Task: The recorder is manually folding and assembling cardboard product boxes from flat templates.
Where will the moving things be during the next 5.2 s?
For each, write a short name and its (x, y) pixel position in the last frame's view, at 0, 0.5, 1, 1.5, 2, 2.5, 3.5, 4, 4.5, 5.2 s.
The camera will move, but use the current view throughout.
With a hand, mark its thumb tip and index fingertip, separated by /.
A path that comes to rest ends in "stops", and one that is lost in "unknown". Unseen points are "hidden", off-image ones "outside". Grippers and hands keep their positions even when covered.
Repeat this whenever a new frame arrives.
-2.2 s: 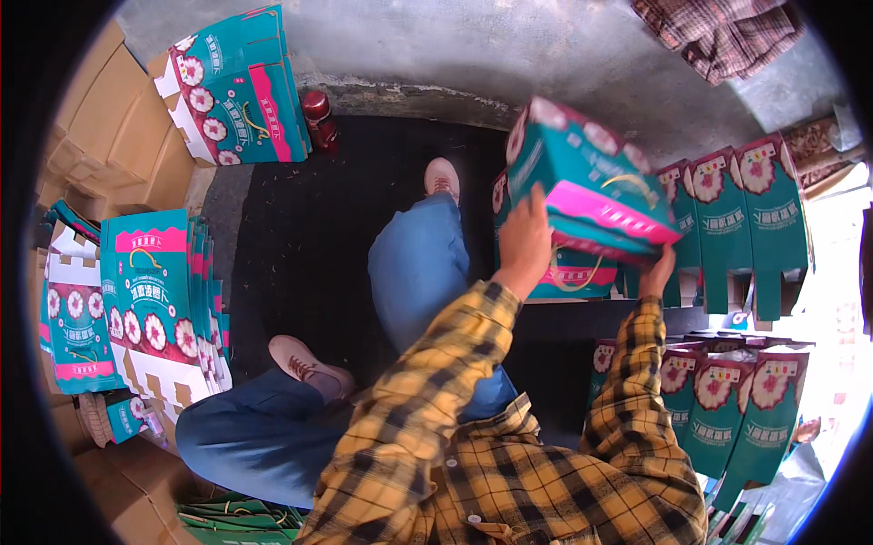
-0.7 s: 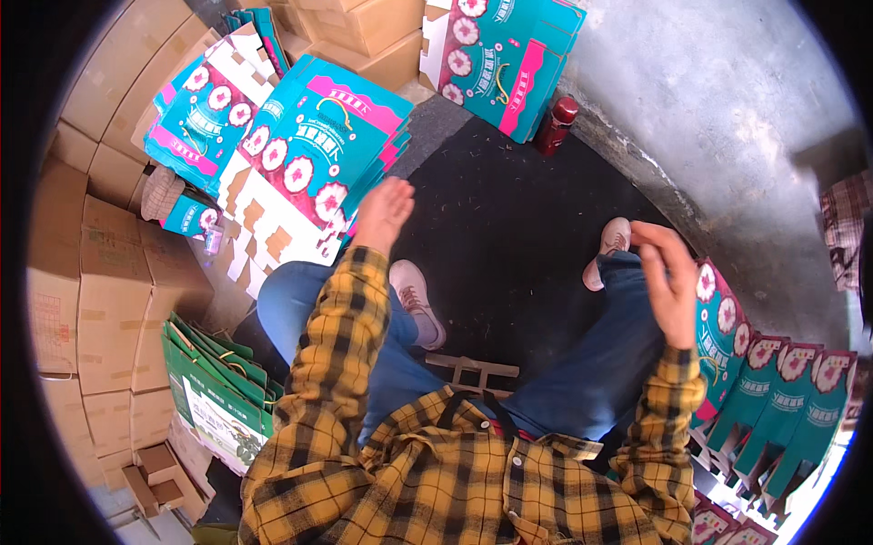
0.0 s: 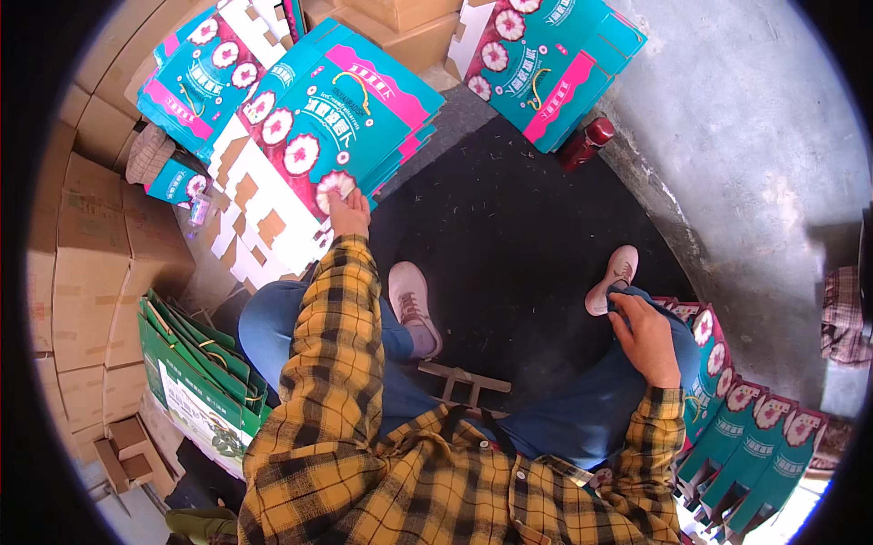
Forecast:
teal and pink cardboard gift box: (325, 136) (316, 117) (475, 59) (543, 234) (555, 234) (626, 297) (587, 276) (591, 265) (604, 261) (606, 268)
left hand: (327, 187)/(342, 187) (309, 141)/(323, 147) (389, 112)/(395, 106) (483, 199)/(485, 170) (554, 292)/(562, 234) (555, 231)/(567, 246) (546, 229)/(536, 249) (557, 285)/(573, 226) (526, 319)/(581, 288) (549, 353)/(587, 301)
right hand: (616, 310)/(617, 295) (612, 319)/(616, 304) (650, 300)/(666, 269) (656, 302)/(649, 301) (673, 255)/(657, 275) (686, 290)/(663, 292) (641, 246)/(617, 248) (643, 237)/(622, 240) (676, 207)/(663, 220) (662, 197)/(668, 172)

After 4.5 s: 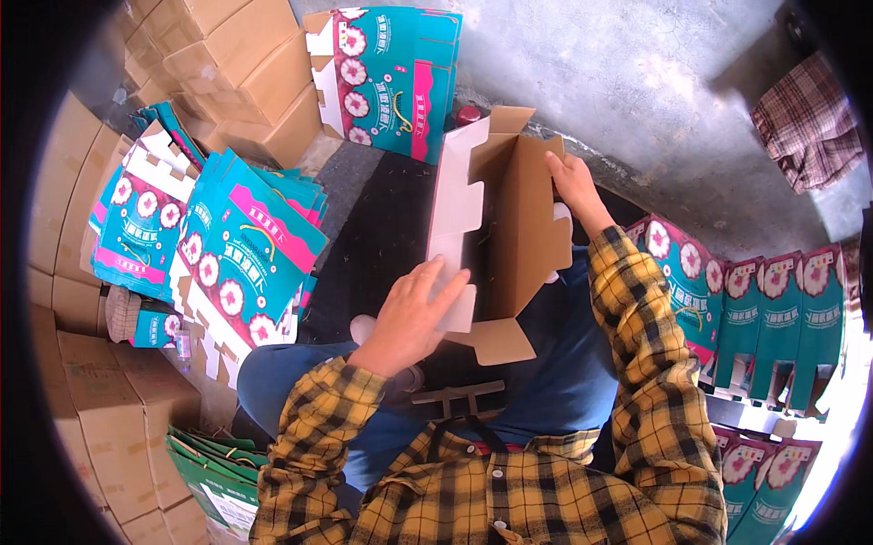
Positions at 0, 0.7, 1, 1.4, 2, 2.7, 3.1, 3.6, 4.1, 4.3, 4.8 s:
teal and pink cardboard gift box: (499, 232) (502, 236) (501, 234) (500, 236) (471, 232) (431, 218) (427, 222) (435, 238) (464, 260) (445, 211) (464, 263)
left hand: (439, 316)/(464, 267) (473, 336)/(479, 276) (479, 350)/(482, 297) (494, 313)/(492, 282) (450, 317)/(457, 287) (418, 273)/(400, 240) (426, 277)/(406, 249) (308, 260)/(328, 258) (356, 282)/(370, 270) (348, 263)/(355, 243) (356, 282)/(364, 267)
right hand: (545, 147)/(544, 165) (526, 146)/(522, 121) (535, 136)/(528, 118) (527, 156)/(513, 153) (557, 189)/(553, 189) (483, 223)/(462, 183) (487, 230)/(468, 200) (524, 149)/(518, 167) (536, 158)/(518, 183) (572, 142)/(543, 168) (540, 186)/(529, 208)

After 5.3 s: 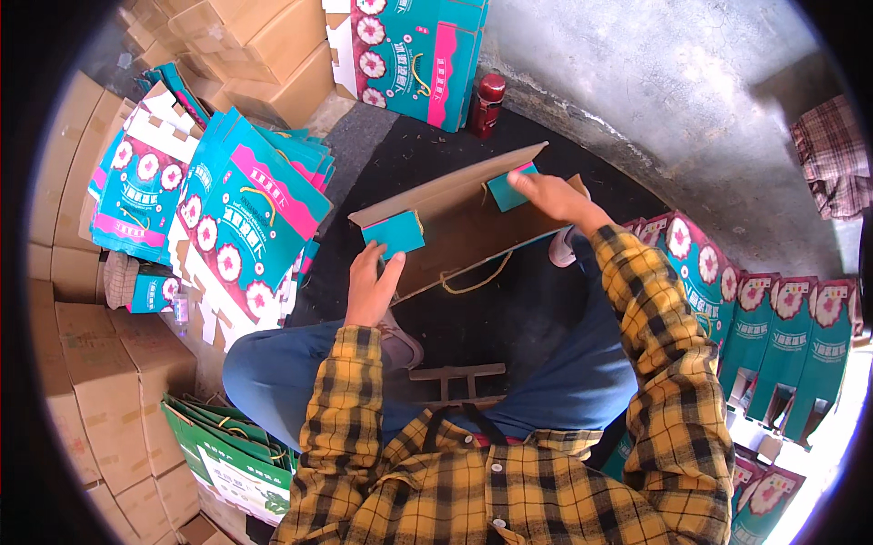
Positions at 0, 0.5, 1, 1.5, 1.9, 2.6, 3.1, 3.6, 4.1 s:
teal and pink cardboard gift box: (464, 225) (463, 232) (460, 232) (452, 236) (451, 231) (520, 165) (721, 263) (700, 272) (718, 282)
left hand: (394, 256)/(380, 246) (371, 255)/(366, 244) (381, 250)/(371, 229) (399, 268)/(377, 252) (369, 254)/(378, 256) (439, 244)/(423, 220) (672, 326)/(682, 277) (646, 324)/(650, 295) (595, 425)/(604, 402)
right hand: (506, 181)/(519, 184) (517, 151)/(521, 145) (514, 207)/(513, 160) (530, 185)/(539, 193) (516, 219)/(527, 162) (642, 158)/(661, 151) (761, 369)/(754, 347) (699, 362)/(694, 355) (597, 377)/(573, 377)

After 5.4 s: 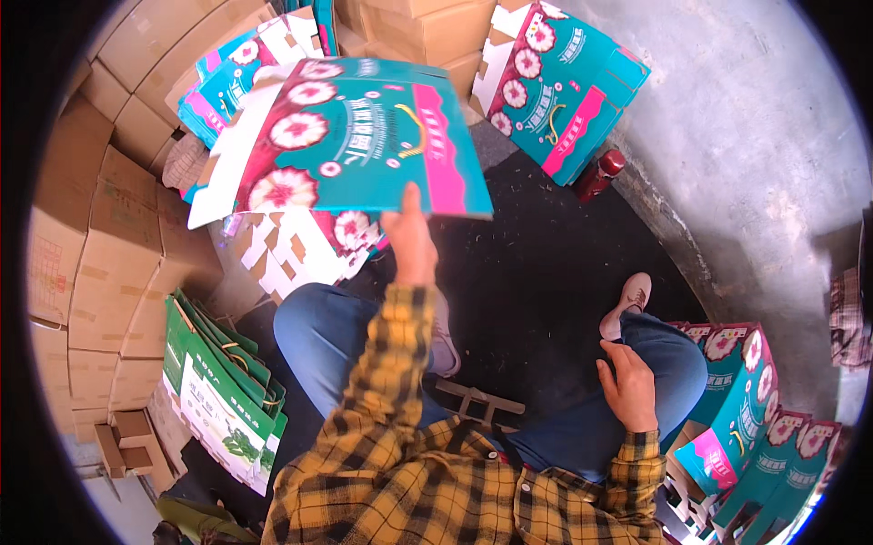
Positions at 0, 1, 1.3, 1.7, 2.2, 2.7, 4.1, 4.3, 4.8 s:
teal and pink cardboard gift box: (348, 143) (627, 292) (593, 255) (645, 244) (654, 263) (630, 286) (615, 295) (614, 294) (601, 296)
left hand: (412, 182)/(405, 171) (467, 294)/(467, 273) (487, 181)/(483, 139) (642, 341)/(649, 273) (639, 333)/(645, 277) (620, 277)/(624, 237) (545, 369)/(579, 323) (546, 370)/(578, 326) (541, 381)/(562, 337)
right hand: (605, 359)/(609, 340) (700, 290)/(695, 278) (674, 271)/(662, 274) (683, 252)/(670, 254) (678, 238)/(667, 247) (658, 247)/(652, 242) (654, 203)/(661, 200) (651, 195)/(657, 197) (661, 215)/(650, 202)

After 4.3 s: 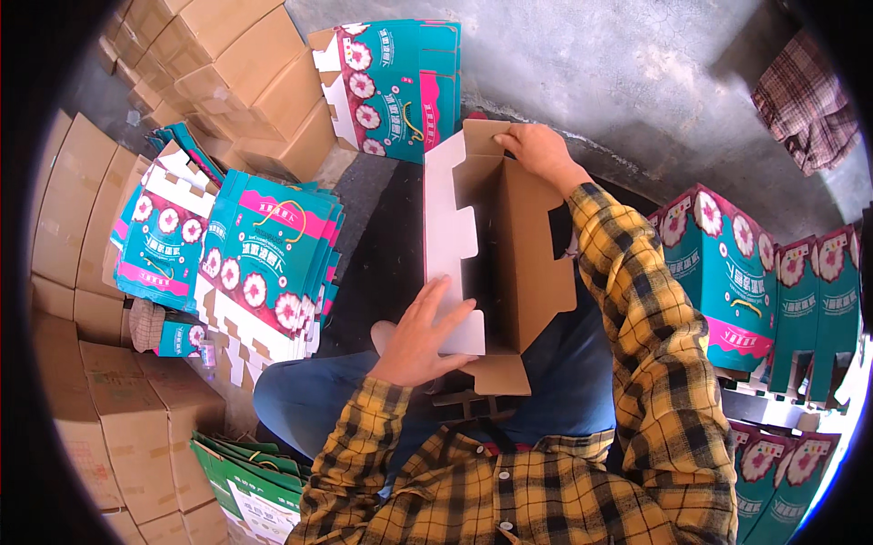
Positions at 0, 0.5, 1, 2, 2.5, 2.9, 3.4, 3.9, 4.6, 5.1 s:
teal and pink cardboard gift box: (495, 252) (487, 260) (493, 259) (496, 262) (490, 267) (469, 258) (462, 264) (465, 278) (493, 290) (460, 243)
left hand: (471, 352)/(473, 299) (471, 365)/(471, 315) (480, 379)/(478, 324) (489, 335)/(484, 303) (521, 350)/(514, 322) (437, 307)/(431, 296) (456, 317)/(431, 287) (465, 336)/(444, 306) (381, 305)/(399, 299) (351, 308)/(363, 286)
right hand: (498, 137)/(510, 134) (523, 148)/(508, 143) (520, 145)/(510, 151) (508, 151)/(498, 171) (504, 170)/(502, 174) (537, 172)/(542, 186) (508, 269)/(494, 239) (520, 289)/(506, 263) (541, 197)/(527, 217) (561, 177)/(542, 186)

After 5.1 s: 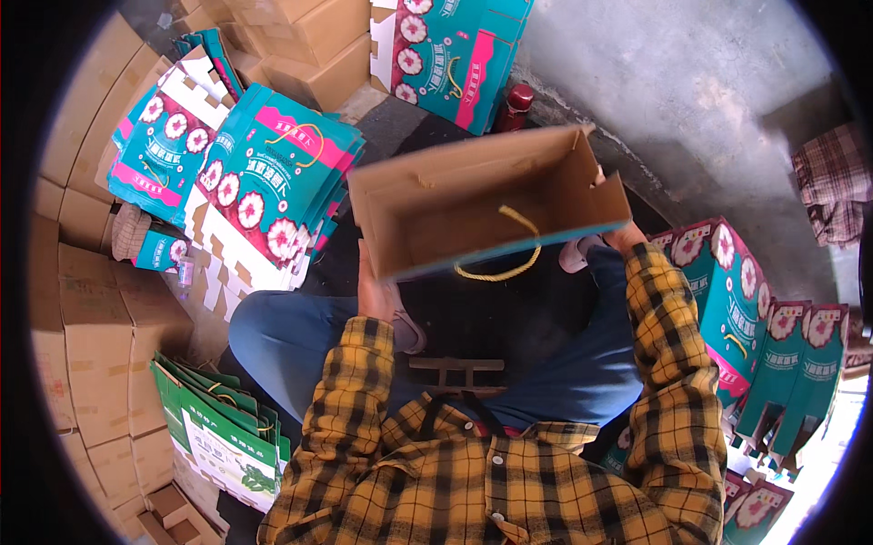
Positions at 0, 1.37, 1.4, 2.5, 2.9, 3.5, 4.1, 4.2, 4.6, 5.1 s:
teal and pink cardboard gift box: (488, 204) (488, 237) (489, 236) (483, 241) (484, 237) (496, 183) (755, 300) (758, 303) (755, 293) (755, 293)
left hand: (358, 246)/(374, 226) (393, 244)/(397, 249) (390, 243)/(395, 247) (430, 263)/(421, 245) (402, 246)/(411, 251) (405, 229)/(403, 215) (705, 341)/(728, 291) (700, 345)/(723, 296) (674, 348)/(702, 313) (583, 393)/(593, 380)
right hand: (601, 169)/(577, 172) (549, 182)/(559, 171) (548, 196)/(557, 172) (552, 230)/(553, 221) (545, 217)/(566, 178) (608, 196)/(632, 162) (757, 399)/(766, 391) (752, 404)/(759, 396) (738, 424)/(747, 427) (643, 309)/(647, 277)

